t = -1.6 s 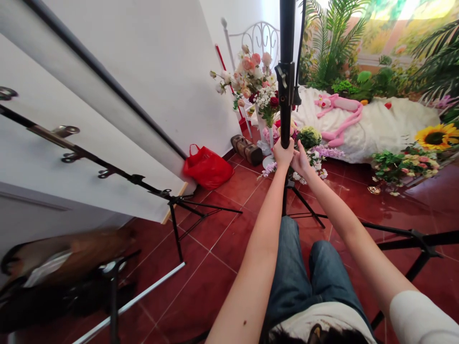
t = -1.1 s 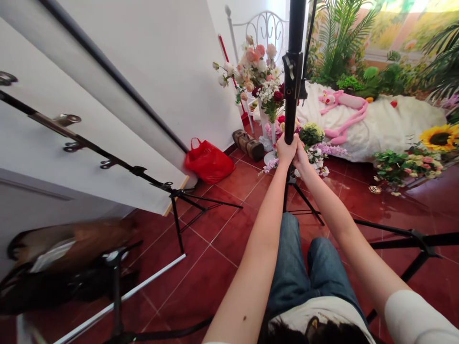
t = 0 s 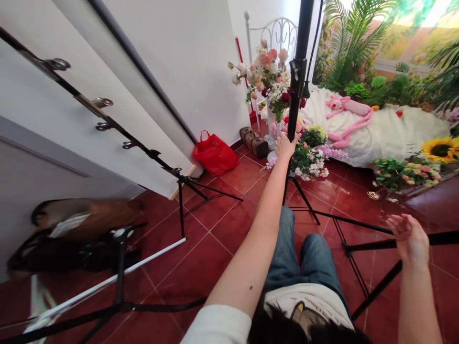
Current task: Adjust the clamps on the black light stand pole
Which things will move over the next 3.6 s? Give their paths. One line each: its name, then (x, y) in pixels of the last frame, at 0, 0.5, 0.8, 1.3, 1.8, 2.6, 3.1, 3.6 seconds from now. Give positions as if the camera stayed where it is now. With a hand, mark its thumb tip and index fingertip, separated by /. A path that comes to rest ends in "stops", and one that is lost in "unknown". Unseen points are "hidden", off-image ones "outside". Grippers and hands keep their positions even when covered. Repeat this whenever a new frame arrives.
black light stand with dome reflector lamp: (293, 126) (295, 142) stops
black light stand with LED studio light: (443, 238) (443, 238) (443, 238) outside outside outside outside outside
right hand: (404, 216)/(401, 216) (458, 241)/(454, 241) outside outside outside outside outside outside

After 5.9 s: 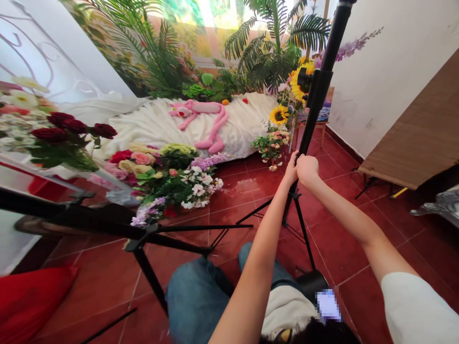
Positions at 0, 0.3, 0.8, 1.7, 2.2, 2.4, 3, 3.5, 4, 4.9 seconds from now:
black light stand with LED studio light: (306, 140) (305, 141) (305, 140) (301, 147) (295, 151) (293, 154) (244, 204) stops
left hand: (304, 155)/(302, 149) (303, 154)/(303, 151) (303, 153)/(302, 150) (124, 195)/(128, 200) unknown
right hand: (302, 164)/(302, 164) (298, 173)/(306, 175) (299, 165)/(305, 173) (302, 161)/(302, 167) (303, 161)/(304, 164) (303, 161)/(305, 165) (159, 189)/(175, 200) (53, 188)/(72, 199) (50, 183)/(75, 199) (60, 193)/(61, 191)

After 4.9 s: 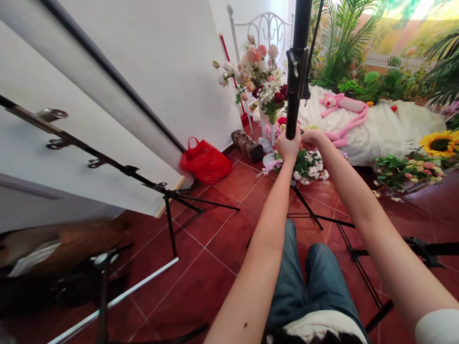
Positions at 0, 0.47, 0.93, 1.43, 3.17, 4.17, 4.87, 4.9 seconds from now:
black light stand with dome reflector lamp: (291, 124) (290, 124) (290, 123) (291, 123) (290, 133) stops
left hand: (297, 127)/(296, 132) (298, 126)/(296, 133) (297, 127)/(296, 132) (298, 126)/(296, 133) (295, 142)/(291, 144) stops
right hand: (291, 138)/(294, 137) (295, 143)/(298, 146) (292, 141)/(296, 142) (300, 113)/(296, 119) (305, 152)/(303, 137) unknown

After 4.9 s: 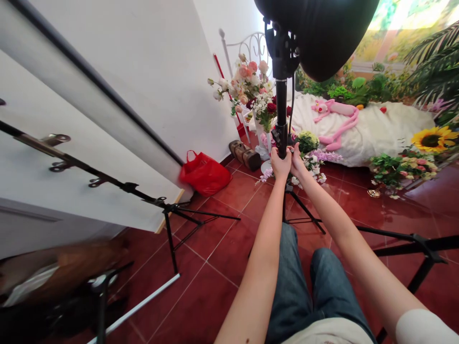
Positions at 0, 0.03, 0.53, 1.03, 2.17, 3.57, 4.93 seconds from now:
black light stand with dome reflector lamp: (282, 141) (282, 141) (282, 144) (283, 142) (298, 160) stops
black light stand with LED studio light: (443, 244) (443, 244) (443, 244) (443, 244) (443, 244) outside outside
left hand: (288, 149)/(283, 150) (288, 149)/(283, 150) (288, 149)/(283, 151) (290, 149)/(281, 153) (301, 186)/(290, 183) outside outside
right hand: (291, 140)/(284, 150) (291, 139)/(284, 150) (290, 138)/(287, 149) (288, 144)/(291, 152) (446, 271)/(433, 263) outside outside

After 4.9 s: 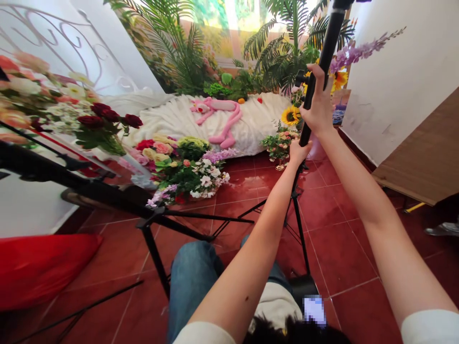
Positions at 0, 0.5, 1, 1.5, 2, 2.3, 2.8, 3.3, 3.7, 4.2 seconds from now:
black light stand with LED studio light: (305, 137) (303, 141) (302, 146) stops
right hand: (300, 96)/(302, 81) (296, 141)/(297, 124) (297, 149)/(297, 130) (301, 168)/(309, 168) (310, 161)/(303, 175) (309, 160)/(300, 174) (309, 163)/(302, 170) (314, 170)/(309, 181) (301, 166)/(304, 170) (301, 165)/(302, 173)

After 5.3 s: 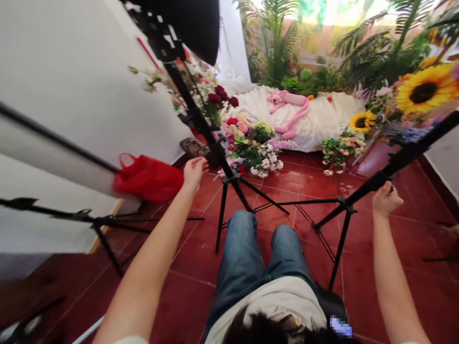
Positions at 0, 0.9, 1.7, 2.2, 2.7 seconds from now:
black light stand with dome reflector lamp: (210, 140) (205, 129) stops
left hand: (204, 160)/(204, 159) (214, 130)/(211, 127) (215, 133)/(212, 130) stops
right hand: (388, 183)/(379, 192) (300, 177)/(301, 190) (212, 135)/(221, 142) (208, 129)/(218, 142) unknown

